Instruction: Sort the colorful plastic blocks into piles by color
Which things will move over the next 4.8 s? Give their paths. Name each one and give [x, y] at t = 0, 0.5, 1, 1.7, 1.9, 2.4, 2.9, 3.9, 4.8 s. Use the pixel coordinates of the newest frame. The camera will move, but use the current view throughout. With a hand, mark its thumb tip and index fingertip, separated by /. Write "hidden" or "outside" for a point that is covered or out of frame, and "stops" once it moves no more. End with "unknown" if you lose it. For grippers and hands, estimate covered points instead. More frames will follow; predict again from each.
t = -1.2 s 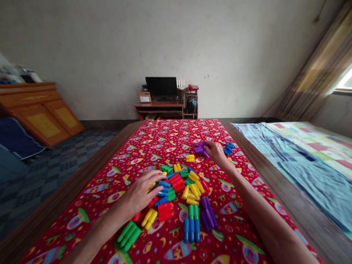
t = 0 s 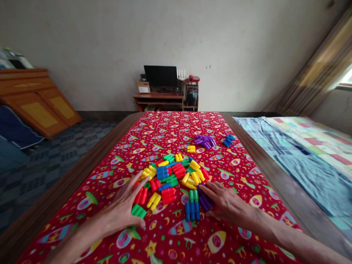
purple block: [201, 194] [188, 167] [205, 136] hidden hidden hidden hidden hidden hidden
purple block: [206, 203] [184, 174] [173, 165] [193, 147] [205, 144] hidden hidden hidden hidden
yellow block: [191, 149] [191, 149] [191, 149] [191, 149] [191, 149] [191, 148] [199, 148] [239, 160] [239, 160]
blue block: hidden [198, 157] [198, 157] [198, 157] [198, 157] [198, 157] [198, 157] hidden [232, 137]
blue three-peg block: [162, 172] [162, 172] [162, 172] [162, 172] [162, 172] [162, 172] [167, 167] [162, 165] [167, 162]
red three-peg block: [141, 197] hidden hidden hidden [150, 197] stops
left hand: [144, 213]/[147, 176] [186, 177]/[186, 165] [178, 166]/[178, 161] [176, 165]/[178, 156] [172, 164]/[176, 162] [163, 161]/[165, 156] [170, 169]/[171, 160] [165, 165]/[166, 162] [168, 164]/[169, 153]
right hand: [209, 211]/[199, 187] [189, 167]/[187, 172] [208, 137]/[204, 135] [196, 149]/[192, 147] [207, 145]/[206, 145] [195, 149]/[189, 148] [197, 152]/[191, 146] unknown

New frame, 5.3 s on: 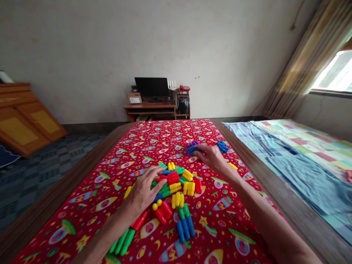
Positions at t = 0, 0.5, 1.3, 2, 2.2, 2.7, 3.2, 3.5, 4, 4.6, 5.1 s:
blue three-peg block: [192, 150] [224, 148] hidden hidden hidden hidden hidden hidden hidden hidden hidden
blue block: [166, 172] [166, 172] [181, 162] [220, 145] hidden hidden hidden hidden hidden hidden hidden
blue two-peg block: [158, 197] [158, 197] [158, 197] [156, 193] [161, 184] [159, 178] [176, 163] [217, 137] [222, 144] hidden hidden
blue block: hidden hidden hidden hidden hidden hidden hidden hidden hidden [174, 161] [183, 162]
left hand: [165, 179]/[166, 170] [161, 181]/[165, 173] [161, 186]/[162, 186] [156, 192]/[165, 180] [161, 182]/[163, 169] [163, 179]/[161, 175] [167, 181]/[166, 170] [171, 171]/[175, 171] [174, 172]/[174, 174] [177, 162]/[177, 161] [179, 166]/[179, 154]
right hand: [197, 153]/[195, 154] [229, 148]/[226, 147] [181, 166]/[178, 164] [221, 139]/[220, 140] [198, 149]/[195, 150] [169, 190]/[171, 191] [181, 163]/[180, 167] [218, 139]/[217, 137] [221, 144]/[218, 144] [185, 162]/[181, 162] [187, 158]/[184, 158]

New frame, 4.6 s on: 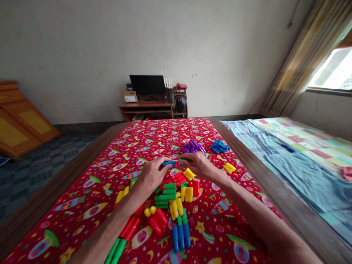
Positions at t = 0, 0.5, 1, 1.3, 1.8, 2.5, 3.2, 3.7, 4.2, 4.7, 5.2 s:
blue block: [169, 163] [179, 163] [220, 142] hidden hidden hidden hidden hidden hidden hidden hidden
blue three-peg block: [181, 237] [181, 237] [181, 237] [181, 237] [173, 225] [174, 223] [167, 215] [219, 138] [217, 144] hidden hidden
green two-peg block: [181, 219] [181, 219] [181, 219] [176, 215] [168, 210] [165, 212] [156, 201] [148, 197] hidden hidden hidden
green three-peg block: [116, 251] [116, 251] [116, 251] [116, 251] [116, 251] [116, 251] [116, 251] [116, 251] [116, 251] [132, 220] [131, 220]
red three-peg block: [130, 227] [130, 227] [130, 227] [130, 227] [130, 227] [130, 227] [130, 227] [130, 227] [130, 227] [150, 212] [142, 238]
left hand: [172, 165]/[172, 163] [174, 168]/[174, 155] [180, 174]/[185, 173] [195, 221]/[201, 195] [168, 220]/[174, 204] [144, 195]/[152, 186] [160, 199]/[164, 193] [148, 192]/[150, 191] [119, 199]/[124, 181] [148, 228]/[140, 187] [139, 162]/[146, 160]
right hand: [180, 164]/[177, 163] [183, 160]/[180, 160] [222, 142]/[219, 141] [215, 139]/[213, 143] [185, 180]/[179, 174] [176, 228]/[168, 218] [166, 208]/[164, 211] [222, 134]/[219, 134] [220, 140]/[218, 137] [175, 196]/[170, 177] [167, 178]/[165, 173]

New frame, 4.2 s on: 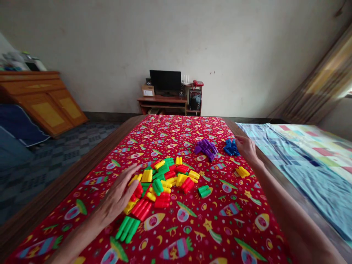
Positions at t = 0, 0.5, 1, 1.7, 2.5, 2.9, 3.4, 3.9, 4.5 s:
green three-peg block: [128, 229] [146, 205] stops
red three-peg block: [141, 210] [162, 200] [153, 223] stops
yellow block: hidden hidden hidden [189, 183] [218, 158] [238, 167] [239, 167] [239, 167] hidden
yellow block: hidden hidden hidden [161, 166] [164, 162] [185, 172] [192, 167] [217, 167] [244, 167]
left hand: [136, 184]/[140, 168] [158, 215]/[153, 176] [154, 153]/[160, 152] [163, 160]/[167, 163] [168, 160]/[166, 158] [183, 174]/[184, 160] [186, 170]/[186, 156] [165, 165]/[169, 161] [161, 158]/[163, 158]
right hand: [235, 141]/[232, 139] [185, 190]/[181, 171] [178, 172]/[176, 167] [195, 184]/[189, 180] [221, 161]/[216, 157] [241, 164]/[240, 162] [194, 167]/[190, 165] [242, 161]/[243, 161] [192, 170]/[194, 175]

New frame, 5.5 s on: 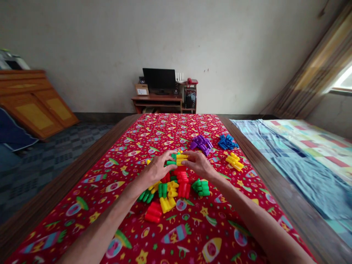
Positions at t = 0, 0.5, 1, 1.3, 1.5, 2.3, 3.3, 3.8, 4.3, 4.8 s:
yellow block: [181, 159] [186, 154] [197, 151] [236, 145] [243, 160] [244, 162] hidden hidden hidden hidden
green block: [172, 159] [177, 158] [175, 156] [168, 167] [168, 167] [168, 167] hidden hidden hidden hidden
yellow block: hidden hidden [182, 154] [182, 154] [182, 154] hidden [225, 154] hidden hidden hidden
yellow block: hidden hidden hidden hidden hidden [156, 161] [160, 154] [196, 150] [228, 154] [228, 154]
left hand: [176, 164]/[178, 153] [175, 162]/[181, 151] [175, 161]/[179, 150] [170, 161]/[172, 159] [162, 156]/[164, 155] [158, 162]/[159, 157] [163, 156]/[161, 151] [180, 160]/[182, 154] [168, 155]/[171, 154] [166, 175]/[173, 162]
right hand: [181, 162]/[179, 156] [194, 151]/[195, 151] [197, 150]/[196, 153] [239, 146]/[234, 144] [244, 152]/[240, 153] [181, 157]/[176, 157] [225, 146]/[223, 147] [200, 154]/[197, 149] [240, 152]/[237, 152] [187, 172]/[182, 173]

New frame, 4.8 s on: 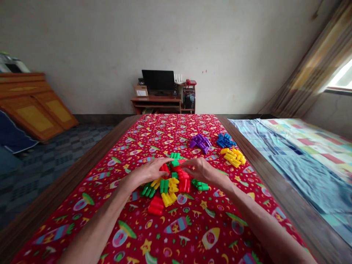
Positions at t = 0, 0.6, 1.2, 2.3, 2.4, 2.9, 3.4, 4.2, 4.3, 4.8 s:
yellow block: [173, 185] [184, 165] hidden hidden hidden hidden hidden hidden hidden hidden
yellow block: hidden hidden [169, 166] [230, 154] hidden hidden hidden hidden hidden hidden
yellow block: hidden hidden hidden [140, 181] [142, 180] [165, 183] [219, 148] [226, 152] hidden hidden
yellow two-peg block: hidden [171, 182] [171, 182] [171, 182] [171, 182] [171, 182] [171, 182] [173, 182] [171, 182] [226, 153]
yellow two-peg block: [169, 199] [169, 199] [169, 199] [169, 199] [169, 199] [169, 199] [171, 207] stops
left hand: [166, 172]/[173, 160] [159, 176]/[165, 170] [171, 169]/[174, 162] [142, 180]/[142, 177] [141, 186]/[143, 176] [164, 186]/[166, 175] [174, 206]/[179, 197] [174, 182]/[173, 179] [175, 181]/[171, 176] [168, 213]/[179, 202]
right hand: [186, 168]/[182, 169] [189, 164]/[186, 162] unknown

